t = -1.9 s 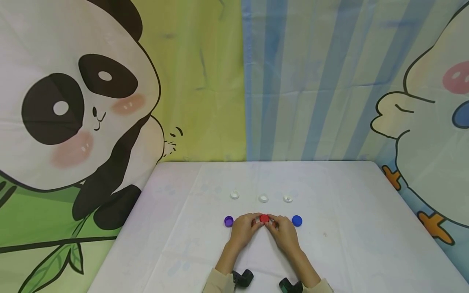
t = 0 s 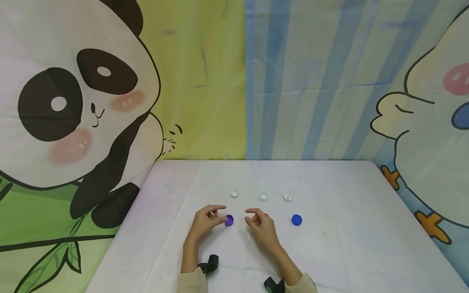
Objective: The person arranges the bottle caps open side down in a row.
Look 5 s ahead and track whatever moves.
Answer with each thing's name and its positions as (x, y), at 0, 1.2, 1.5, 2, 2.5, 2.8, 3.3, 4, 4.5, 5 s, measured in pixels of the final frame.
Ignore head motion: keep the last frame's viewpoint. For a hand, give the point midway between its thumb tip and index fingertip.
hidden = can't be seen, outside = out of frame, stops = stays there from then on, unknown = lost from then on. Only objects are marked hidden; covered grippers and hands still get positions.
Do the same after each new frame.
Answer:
purple bottle cap: (229, 220) (229, 220) (230, 221) (230, 220) (237, 214) (244, 210) (259, 209) (273, 216) stops
left hand: (224, 215) (224, 221) (225, 222) (226, 223) (232, 216) (240, 212) (255, 211) (269, 217) stops
right hand: (244, 216) (229, 221) (229, 222) (229, 222) (236, 215) (244, 212) (260, 212) (274, 219) stops

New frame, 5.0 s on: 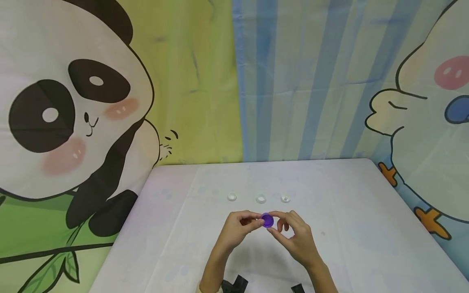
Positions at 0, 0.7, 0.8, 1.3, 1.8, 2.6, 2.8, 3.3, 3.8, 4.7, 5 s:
purple bottle cap: (267, 221) (264, 216) (264, 216) (265, 215) (269, 220) (271, 221) (271, 220) (270, 218) (266, 218) (236, 210) (231, 213)
left hand: (262, 222) (260, 218) (260, 217) (261, 219) (264, 223) (266, 223) (266, 223) (264, 219) (261, 220) (232, 213) (227, 216)
right hand: (268, 224) (268, 220) (268, 220) (269, 221) (272, 221) (271, 222) (271, 222) (271, 221) (267, 221) (235, 212) (230, 215)

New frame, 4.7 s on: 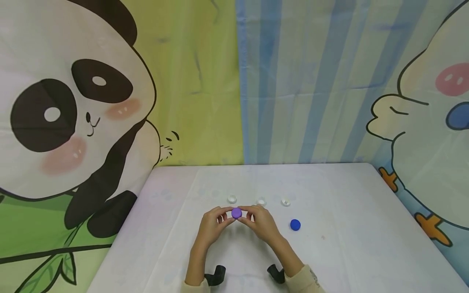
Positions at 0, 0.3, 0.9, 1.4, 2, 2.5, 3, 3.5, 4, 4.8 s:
purple bottle cap: (237, 213) (231, 216) (229, 220) stops
white bottle cap with blue logo: (232, 199) (232, 199) (232, 199) (232, 199) (232, 199) (232, 199) (233, 199) (234, 198) (236, 190) (250, 193)
left hand: (233, 216) (227, 218) (224, 223) (223, 224) (220, 199) (226, 197) (229, 201) (229, 200) (232, 191) (246, 196)
right hand: (236, 215) (231, 217) (229, 222) (230, 223) (233, 202) (234, 197) (233, 201) (233, 201) (236, 191) (251, 196)

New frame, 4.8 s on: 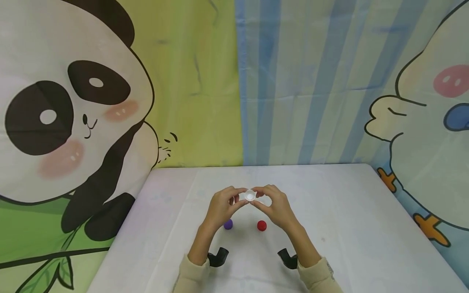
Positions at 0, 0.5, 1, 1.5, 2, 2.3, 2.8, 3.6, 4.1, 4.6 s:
white bottle cap with blue logo: (250, 195) (256, 204) (256, 205) (256, 208) (256, 208) (256, 208) (257, 208) (259, 212) (259, 212) (262, 210)
left hand: (246, 198) (251, 207) (251, 207) (250, 210) (251, 211) (251, 211) (252, 210) (256, 213) stops
right hand: (250, 198) (257, 207) (256, 208) (256, 211) (256, 210) (257, 211) (258, 215) (260, 214) stops

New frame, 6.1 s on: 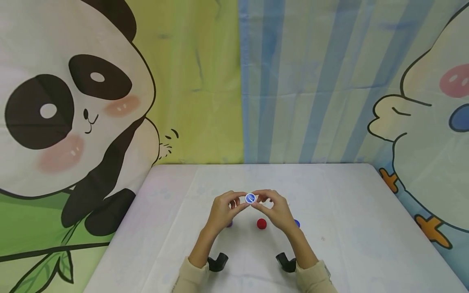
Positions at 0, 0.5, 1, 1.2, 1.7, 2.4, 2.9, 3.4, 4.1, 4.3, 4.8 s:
white bottle cap with blue logo: (251, 198) (237, 187) (236, 195) (236, 196) (236, 199) stops
white bottle cap: (261, 201) (261, 201) (261, 201) (261, 201) (261, 201) (261, 201) (261, 201) (261, 201) (265, 195) (267, 192) (272, 205)
left hand: (246, 201) (233, 190) (232, 198) (232, 199) (232, 201) (231, 195) (253, 199) (256, 202) (260, 197) (263, 194) (266, 206)
right hand: (251, 199) (237, 189) (236, 197) (236, 199) (237, 201) (254, 190) (261, 199) (261, 202) (264, 198) (267, 195) (273, 207)

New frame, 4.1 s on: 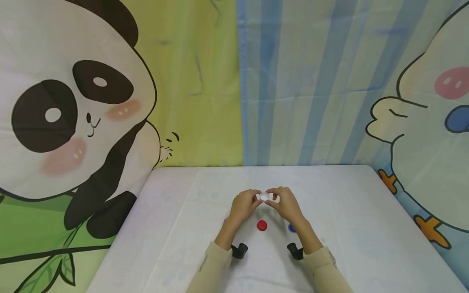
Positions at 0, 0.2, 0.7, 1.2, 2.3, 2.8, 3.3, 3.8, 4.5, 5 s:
white bottle cap: (265, 196) (267, 193) (271, 205) (273, 216) (274, 220) (274, 221) (274, 219) (274, 218) (273, 217) (272, 213)
left hand: (260, 198) (262, 195) (266, 207) (267, 218) (268, 222) (269, 222) (268, 222) (268, 221) (268, 220) (267, 216)
right hand: (264, 199) (267, 196) (272, 208) (275, 221) stops

